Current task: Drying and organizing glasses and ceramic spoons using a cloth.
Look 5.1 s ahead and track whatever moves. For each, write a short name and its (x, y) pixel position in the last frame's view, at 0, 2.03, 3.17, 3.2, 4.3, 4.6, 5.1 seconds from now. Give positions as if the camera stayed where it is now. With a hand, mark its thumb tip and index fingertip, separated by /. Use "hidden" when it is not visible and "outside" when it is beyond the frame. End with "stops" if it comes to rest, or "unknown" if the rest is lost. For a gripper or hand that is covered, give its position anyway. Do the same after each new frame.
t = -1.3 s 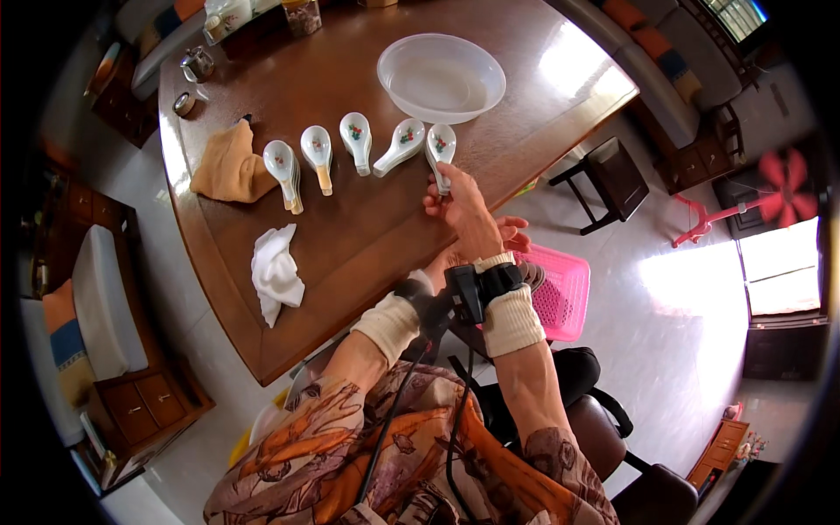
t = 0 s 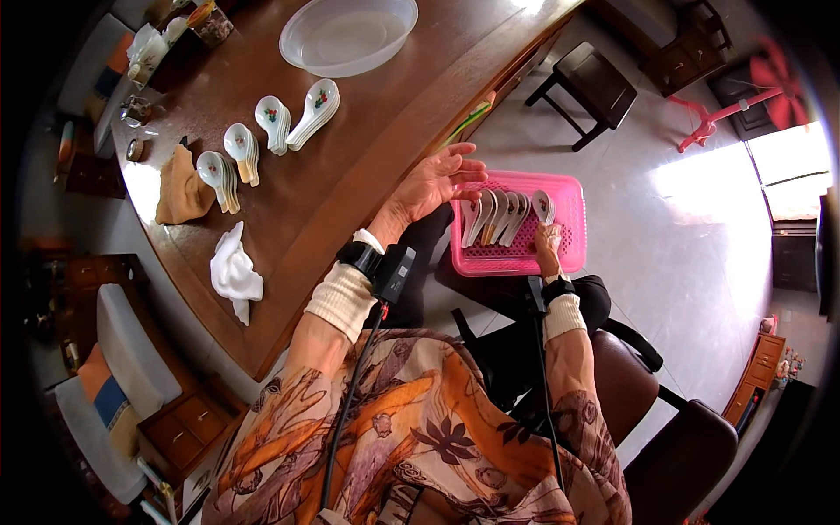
stack of white floral ceramic spoons: (316, 109) (316, 109) (324, 104) (324, 104) (360, 116) (400, 154) (461, 198)
left hand: (466, 153)/(482, 150) (381, 137)/(393, 129) (318, 123)/(326, 124) (319, 124)/(326, 124) (338, 139)/(340, 139) (381, 133)/(389, 129) (467, 181)/(469, 178)
right hand: (542, 221)/(542, 228) (419, 124)/(418, 122) (367, 154)/(363, 152) (367, 154)/(363, 152) (355, 140)/(359, 152) (401, 188)/(402, 198) (456, 229)/(459, 232)

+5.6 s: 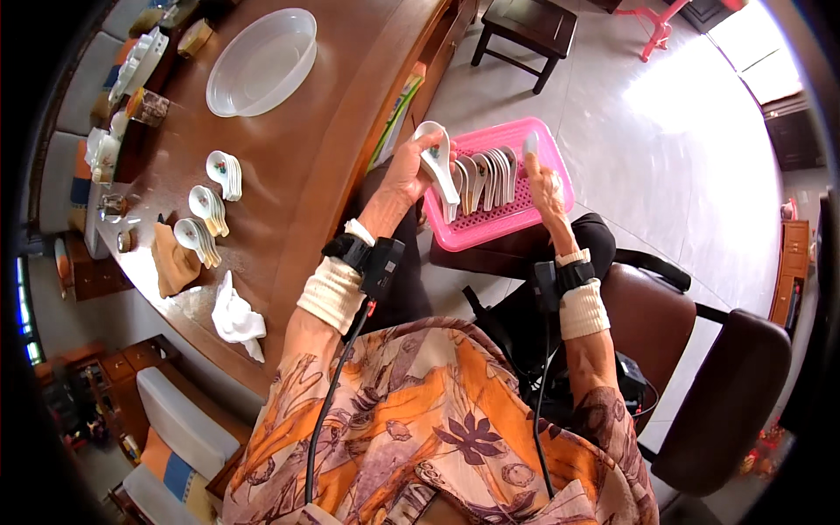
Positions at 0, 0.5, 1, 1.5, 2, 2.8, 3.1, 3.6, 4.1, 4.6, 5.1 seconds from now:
stack of white floral ceramic spoons: (436, 157) (433, 166) (413, 161) (424, 153) (430, 155) (433, 163) (430, 159) (421, 159) (433, 159) (427, 152) (419, 157)
white ceramic soup spoon: (530, 148) (529, 173) (524, 172) (519, 168) (513, 162) (513, 162) hidden hidden hidden hidden hidden
white ceramic soup spoon: hidden hidden hidden hidden hidden (450, 157) (515, 144) (521, 168) (531, 163) (514, 171) (514, 171)
left hand: (436, 133)/(442, 131) (443, 142)/(448, 141) (412, 138)/(423, 131) (422, 132)/(429, 126) (432, 138)/(435, 129) (443, 150)/(442, 133) (438, 147)/(438, 133) (432, 145)/(432, 135) (435, 143)/(437, 133) (433, 148)/(434, 135) (433, 157)/(435, 136)
right hand: (528, 154)/(525, 177) (532, 177)/(535, 180) (526, 183)/(530, 187) (521, 181)/(526, 176) (447, 174)/(453, 181) (458, 182)/(463, 186) (516, 165)/(518, 166) (524, 180)/(532, 180) (526, 176)/(537, 170) (437, 177)/(448, 178) (448, 181)/(451, 175)

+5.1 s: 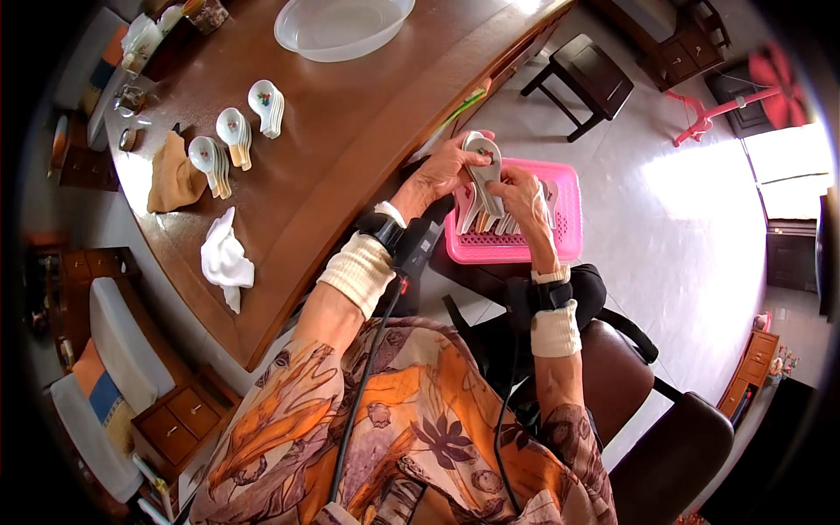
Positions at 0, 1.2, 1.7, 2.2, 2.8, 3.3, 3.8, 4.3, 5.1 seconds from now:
stack of white floral ceramic spoons: (472, 152) (472, 161) (464, 162) (462, 162) (459, 163) (464, 162) (468, 161) (468, 161) (458, 163)
white ceramic soup spoon: (487, 168) (563, 206) (549, 203) (552, 204) (543, 203) (551, 202) stops
white ceramic soup spoon: hidden hidden hidden hidden hidden hidden hidden (479, 169) (495, 206)
right hand: (491, 184)/(493, 179) (555, 218)/(563, 219) (548, 218)/(549, 221) (550, 218)/(556, 222) (542, 214)/(550, 217) (543, 213)/(552, 218) (503, 180)/(504, 188) (482, 186)/(481, 190) (514, 217)/(508, 205)

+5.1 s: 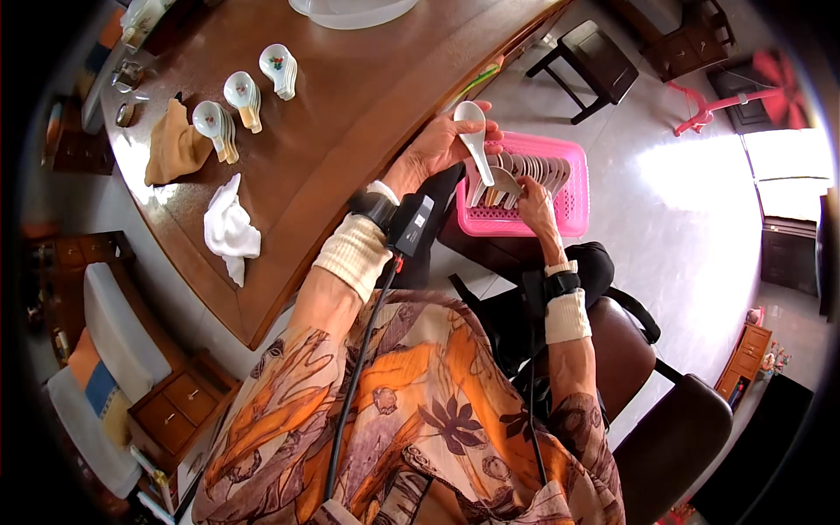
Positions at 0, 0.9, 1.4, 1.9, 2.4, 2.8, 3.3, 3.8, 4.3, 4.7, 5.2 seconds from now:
stack of white floral ceramic spoons: (472, 134) (468, 132) (470, 133) (470, 134) (483, 138) (521, 178) (493, 209) (495, 208) hidden hidden hidden
white ceramic soup spoon: (505, 182) (472, 209) (476, 218) (468, 212) (488, 210) (488, 210) hidden hidden hidden hidden hidden
right hand: (525, 194)/(519, 182) (471, 190)/(473, 186) (469, 197)/(472, 196) (478, 205)/(475, 200) (481, 167)/(482, 177) (500, 186)/(497, 191) (476, 208)/(469, 204) (479, 209)/(471, 205) (476, 208)/(477, 201) (470, 214)/(470, 213) (471, 213)/(472, 208)

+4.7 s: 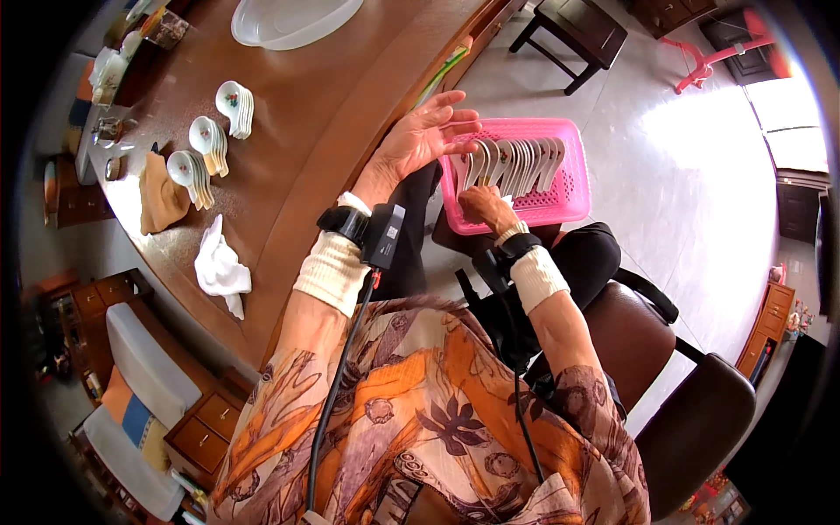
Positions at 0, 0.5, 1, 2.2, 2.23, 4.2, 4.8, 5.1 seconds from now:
tall stack of floral ceramic spoons: (235, 106) (235, 106) (235, 106) (242, 96) (243, 96) (266, 83) (264, 86) (293, 83)
left hand: (445, 107)/(463, 98) (448, 104)/(466, 95) (454, 113)/(466, 103) (289, 127)/(306, 120) (288, 127)/(306, 120) (266, 120)/(283, 116) (274, 97)/(285, 95) (299, 102)/(304, 102)
right hand: (466, 207)/(466, 206) (466, 206)/(467, 200) (487, 190)/(482, 177) (254, 119)/(277, 95) (255, 121)/(277, 97) (288, 100)/(288, 87) (285, 108)/(295, 98) (305, 108)/(314, 104)

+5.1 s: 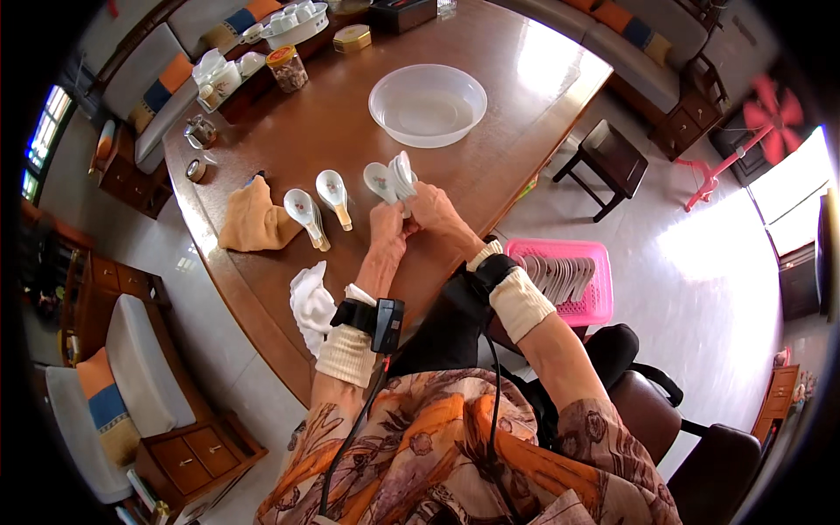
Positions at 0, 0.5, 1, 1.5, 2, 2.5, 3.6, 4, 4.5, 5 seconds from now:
floral ceramic soup spoon: (379, 181) (386, 182) (452, 171) (582, 269) (564, 308) (565, 309) (566, 307) (566, 307) hidden hidden
left hand: (406, 195)/(408, 196) (405, 209)/(410, 210) (448, 203)/(456, 207) (560, 282)/(559, 288) (550, 303)/(545, 309) (547, 310)/(540, 311) (560, 300)/(557, 296) (547, 255)/(545, 255) (432, 229)/(437, 224) (405, 207)/(415, 208)
right hand: (405, 201)/(410, 200) (419, 200)/(425, 194) (461, 184)/(465, 174) (582, 267)/(578, 275) (600, 283)/(593, 283) (600, 277)/(593, 277) (583, 276)/(578, 274) (568, 255)/(562, 255) (411, 208)/(435, 181) (425, 214)/(433, 210)

